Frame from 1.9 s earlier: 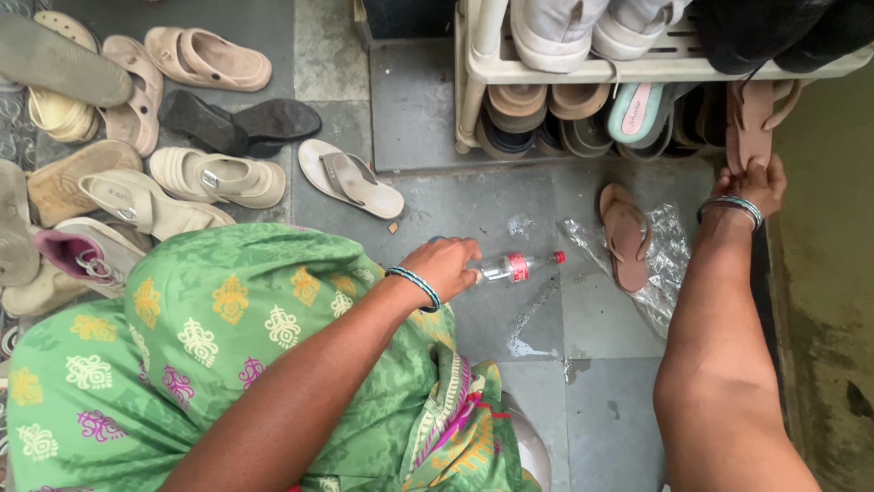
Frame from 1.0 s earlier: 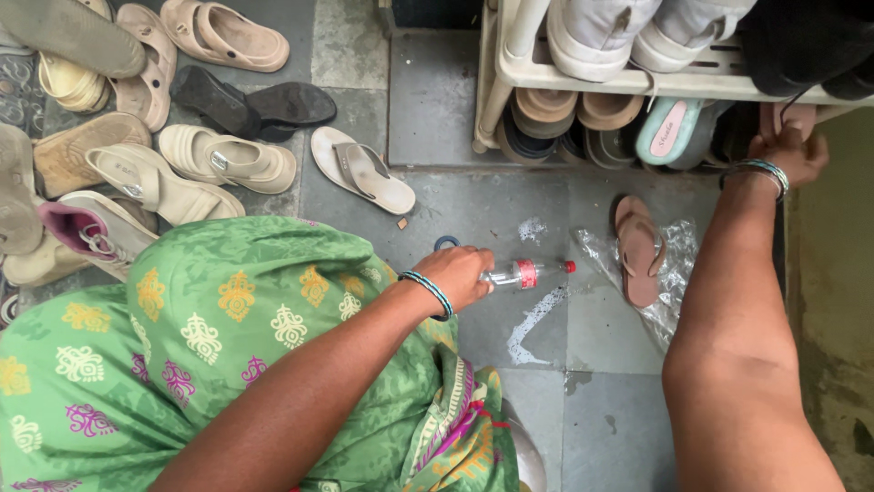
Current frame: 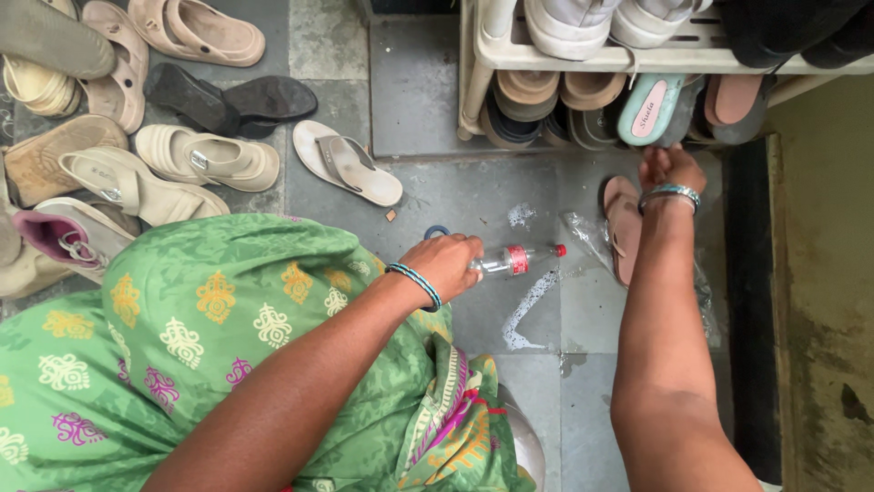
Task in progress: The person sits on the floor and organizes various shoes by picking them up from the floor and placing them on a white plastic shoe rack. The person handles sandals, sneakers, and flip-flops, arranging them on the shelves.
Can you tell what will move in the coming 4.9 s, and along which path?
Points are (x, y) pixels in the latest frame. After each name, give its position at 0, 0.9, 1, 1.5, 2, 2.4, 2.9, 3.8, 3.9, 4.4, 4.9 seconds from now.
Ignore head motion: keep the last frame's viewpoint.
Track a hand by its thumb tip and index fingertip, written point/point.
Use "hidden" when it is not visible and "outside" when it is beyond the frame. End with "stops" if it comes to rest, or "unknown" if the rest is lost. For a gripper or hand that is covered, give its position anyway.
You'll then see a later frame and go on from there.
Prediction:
pink flip-flop: (733, 97) (723, 116) (722, 115) (728, 104) (714, 116) (717, 124) stops
right hand: (678, 144)/(670, 148) (686, 129)/(678, 136) (700, 139)/(687, 143) (729, 117)/(718, 103) (689, 147)/(684, 141) (685, 157)/(679, 151) (677, 121)/(676, 114) (619, 146)/(617, 137) (621, 144)/(622, 134) (612, 220)/(628, 211) (606, 240)/(611, 231)

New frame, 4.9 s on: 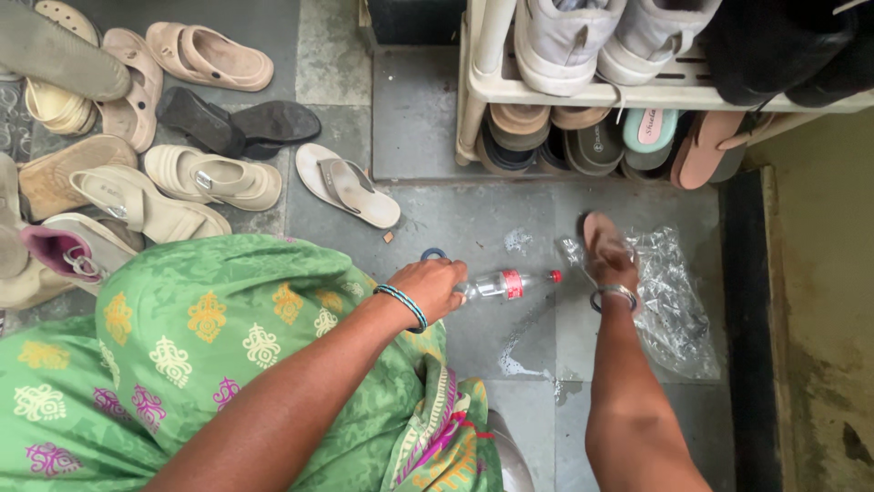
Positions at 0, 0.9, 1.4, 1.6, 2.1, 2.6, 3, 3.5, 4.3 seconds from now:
pink flip-flop: (605, 246) (494, 241) (458, 239) (455, 228) (580, 228) (668, 169) (705, 137) (691, 116) (709, 122)
left hand: (461, 299)/(456, 281) (498, 295)/(472, 264) (448, 237)/(450, 244) (444, 235)/(449, 237) (496, 279)/(489, 252) (490, 280)/(484, 255) (493, 279)/(487, 255) (497, 288)/(493, 267) (492, 293)/(487, 272)
right hand: (600, 255)/(605, 246) (500, 260)/(513, 242) (496, 267)/(517, 237) (504, 287)/(517, 266) (570, 295)/(569, 304) (651, 222)/(650, 231) (701, 161)/(714, 169) (693, 126)/(714, 132) (641, 226)/(629, 230)

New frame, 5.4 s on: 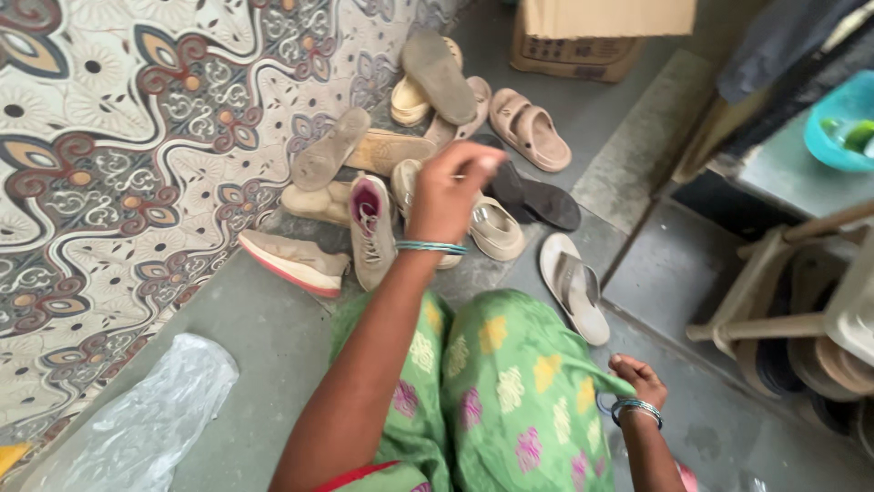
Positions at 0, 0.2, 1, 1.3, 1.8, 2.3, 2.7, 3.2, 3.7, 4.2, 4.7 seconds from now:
cream buckle sandal: (494, 227) (494, 227) (469, 203) (478, 230) (490, 238) (521, 241) (496, 225) (456, 214) (457, 224) stops
beige slide sandal: (317, 202) (317, 202) (317, 202) (317, 202) (317, 202) (317, 202) (317, 202) (317, 202) (324, 227) (333, 249) (376, 138)
beige sneaker with pink sole: (371, 230) (371, 230) (371, 230) (371, 230) (371, 230) (371, 230) (371, 230) (371, 230) (371, 230) (394, 240) (334, 245)
beige sneaker with pink sole: (294, 262) (294, 262) (294, 262) (294, 262) (294, 262) (294, 262) (294, 262) (294, 262) (278, 275) (293, 358) (293, 358)
left hand: (490, 164)/(496, 161) (377, 165)/(382, 164) (385, 221)/(378, 207) (387, 219)/(385, 211) (388, 224)/(388, 219) (398, 242)/(400, 237) (342, 284)/(340, 276) (323, 247)/(312, 234) (346, 238)/(336, 234) (354, 245)/(349, 252) (364, 185)/(363, 184)
right hand: (618, 357)/(620, 358) (605, 325)/(606, 337) (504, 258)/(496, 224) (503, 272)/(499, 265) (508, 278)/(515, 264) (540, 257)/(548, 247) (521, 236)/(527, 225) (498, 246)/(494, 227) (514, 293)/(514, 279) (514, 304)/(513, 292) (545, 289)/(548, 276)

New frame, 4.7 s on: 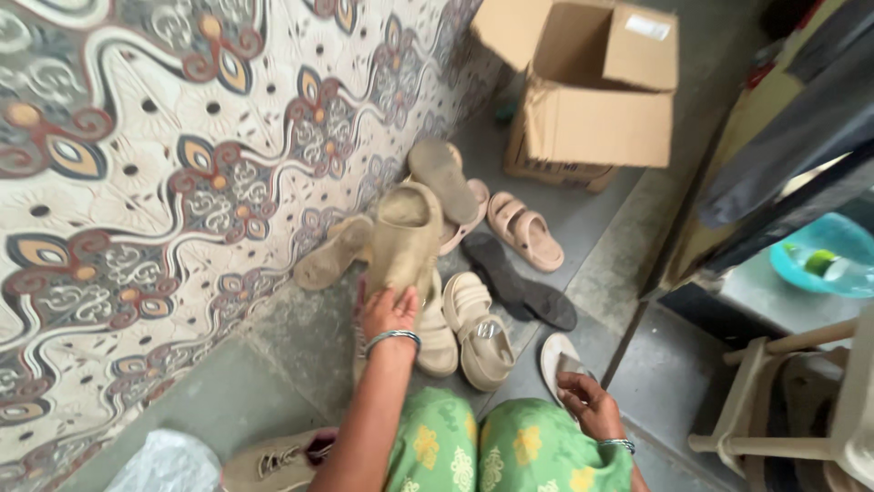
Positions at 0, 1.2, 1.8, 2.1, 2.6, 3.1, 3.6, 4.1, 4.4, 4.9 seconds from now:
beige slide sandal: (404, 243) outside outside outside outside outside outside outside outside outside
left hand: (390, 288)/(387, 285) outside outside outside outside outside outside outside outside outside
right hand: (561, 395)/(562, 381) outside outside outside outside outside outside unknown

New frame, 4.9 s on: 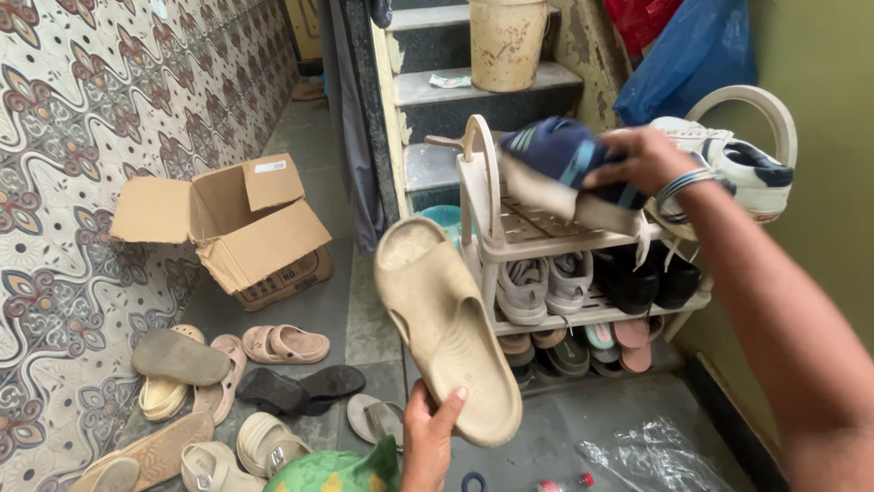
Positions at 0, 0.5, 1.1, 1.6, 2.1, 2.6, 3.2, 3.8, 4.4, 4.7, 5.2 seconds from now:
beige slide sandal: (445, 328) (425, 340) (419, 379) (366, 351) (189, 380) (293, 345) (534, 315) (516, 324) (513, 327) (466, 313) (185, 392)
navy blue sneaker: (549, 164) (646, 225) (497, 434) (411, 421) (282, 403) stops
navy blue sneaker: (615, 195) (793, 266) (551, 466) hidden hidden hidden (369, 321) stops
pair of white sneakers: (727, 167) (727, 167) (727, 167) hidden hidden hidden (651, 168) (672, 174) (654, 172) (640, 121) (360, 167)
left hand: (462, 390)/(455, 379) (443, 396)/(434, 382) (429, 414)/(423, 408) (386, 403)/(381, 393) (229, 424)/(222, 421) (312, 399)/(307, 389) (507, 381)/(504, 354) (496, 386)/(492, 363) (494, 388)/(490, 364) (456, 381)/(453, 365) (221, 431)/(219, 427)
right hand: (585, 185)/(588, 151) (762, 240)/(739, 201) (520, 445)/(522, 415) (429, 363)/(406, 367) (284, 348)/(275, 345) (421, 323)/(416, 318) (688, 169)/(695, 153) (710, 188)/(732, 174) (707, 181)/(729, 177) (710, 146)/(722, 144) (477, 155)/(489, 154)

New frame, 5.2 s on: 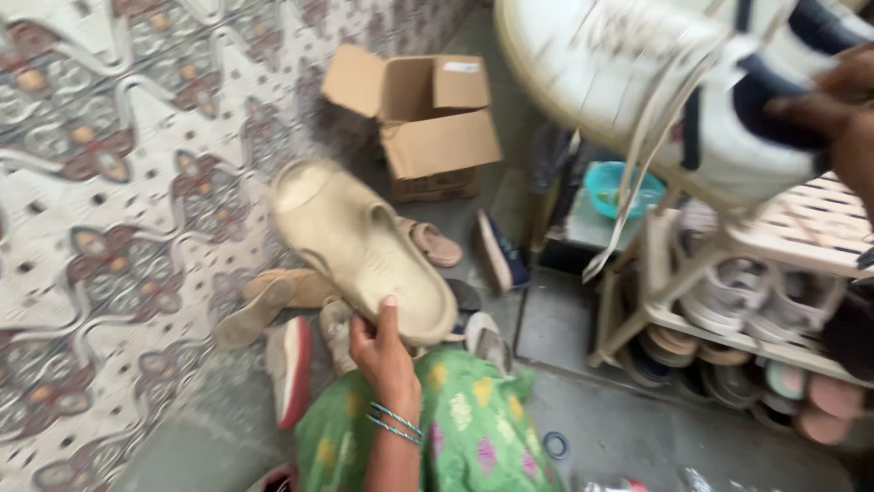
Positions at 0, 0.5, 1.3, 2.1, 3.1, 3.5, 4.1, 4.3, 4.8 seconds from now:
beige slide sandal: (362, 250) (220, 317) (354, 248) outside (796, 188) (810, 180) hidden hidden hidden
pair of white sneakers: (683, 82) (360, 244) (267, 289) stops
left hand: (388, 299)/(383, 294) (265, 330)/(262, 334) (377, 294)/(369, 290) (823, 417)/(779, 313) (694, 396)/(673, 339) (654, 380)/(638, 346) (454, 290)/(445, 270) (398, 275)/(383, 253) (360, 297)/(340, 272)
right hand: (776, 114)/(790, 117) (482, 257)/(489, 249) (442, 286)/(432, 289) (871, 399)/outside (848, 248)/(851, 243) (806, 291)/(784, 284) (506, 310)/(500, 309) (441, 286)/(437, 285) (379, 246)/(389, 243)

